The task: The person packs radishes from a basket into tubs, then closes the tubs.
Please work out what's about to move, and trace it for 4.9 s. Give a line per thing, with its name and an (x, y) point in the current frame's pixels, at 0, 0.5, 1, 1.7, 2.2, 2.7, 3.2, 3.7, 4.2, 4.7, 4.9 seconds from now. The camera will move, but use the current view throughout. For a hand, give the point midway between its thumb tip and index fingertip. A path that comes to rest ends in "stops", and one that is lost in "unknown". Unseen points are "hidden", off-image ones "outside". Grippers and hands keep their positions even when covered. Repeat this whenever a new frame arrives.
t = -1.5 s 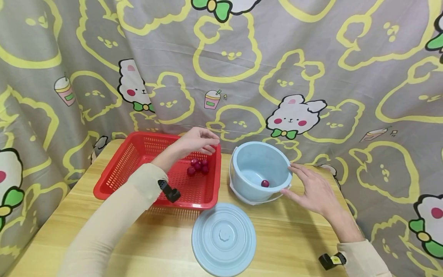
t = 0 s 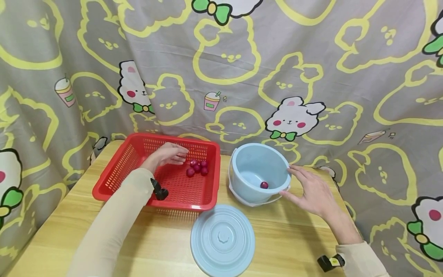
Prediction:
small red radish: (190, 172) (190, 172) (190, 172) (190, 173) (190, 172) (190, 173) (189, 171) (191, 163) (198, 154) (211, 150) (217, 150)
left hand: (187, 151) (186, 158) (188, 165) (190, 171) (191, 172) (191, 172) (189, 170) (190, 161) (198, 154) (211, 150) (217, 149)

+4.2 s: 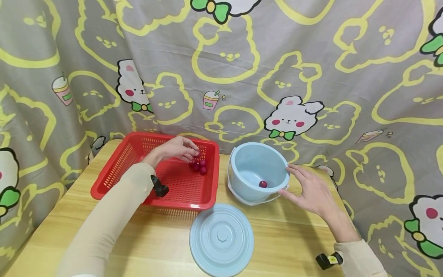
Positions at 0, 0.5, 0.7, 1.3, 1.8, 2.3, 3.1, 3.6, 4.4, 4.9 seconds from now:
small red radish: (197, 153) (210, 149) (216, 149) (236, 152) (250, 156) (256, 160) (259, 176) hidden hidden hidden
left hand: (197, 153) (210, 149) (216, 149) (237, 151) (251, 155) (258, 160) (263, 167) (259, 165) (238, 149) (220, 145)

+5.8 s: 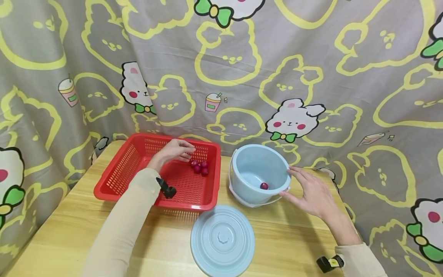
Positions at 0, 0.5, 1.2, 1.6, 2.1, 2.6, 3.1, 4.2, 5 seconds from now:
small red radish with pale spot: (194, 163) (194, 163) (194, 163) (194, 165) (196, 164) (195, 164) (195, 165) (196, 154) (211, 151)
left hand: (194, 149) (191, 155) (193, 162) (195, 163) (195, 164) (195, 165) (196, 166) (196, 155) (212, 151)

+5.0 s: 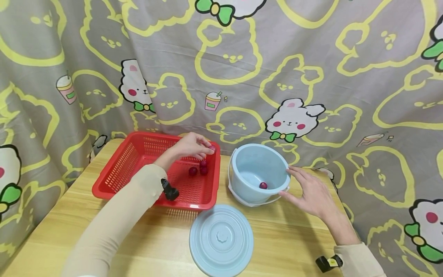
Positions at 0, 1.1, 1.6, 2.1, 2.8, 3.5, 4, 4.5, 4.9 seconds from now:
small red radish with pale spot: (211, 150) (252, 156) (258, 159) (263, 167) hidden hidden hidden hidden hidden
left hand: (212, 151) (251, 157) (258, 161) (263, 170) (261, 163) (235, 150) (214, 149) (198, 150) (191, 154)

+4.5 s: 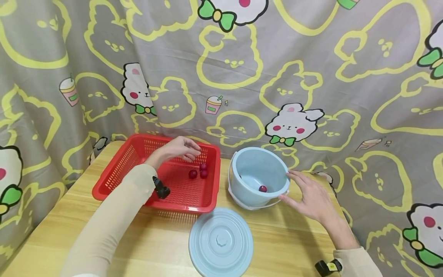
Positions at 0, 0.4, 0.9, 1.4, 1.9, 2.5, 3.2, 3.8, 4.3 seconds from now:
small red radish: (193, 174) (193, 174) (193, 174) (193, 174) (193, 174) (193, 174) (196, 165) (201, 161) (212, 157)
left hand: (199, 153) (192, 157) (192, 163) (192, 169) (195, 173) (195, 174) (197, 164) (203, 159) (214, 157)

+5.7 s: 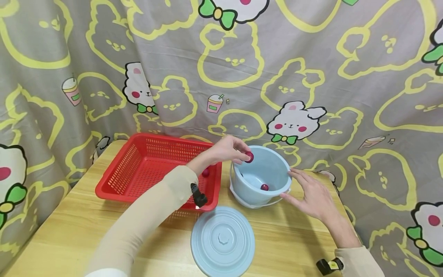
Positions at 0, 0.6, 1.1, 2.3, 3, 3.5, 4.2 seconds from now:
small red radish: (248, 157) (253, 161) (255, 180) hidden hidden hidden hidden
left hand: (251, 156) (256, 161) (258, 164) (240, 154) (217, 147) (206, 153) (202, 160)

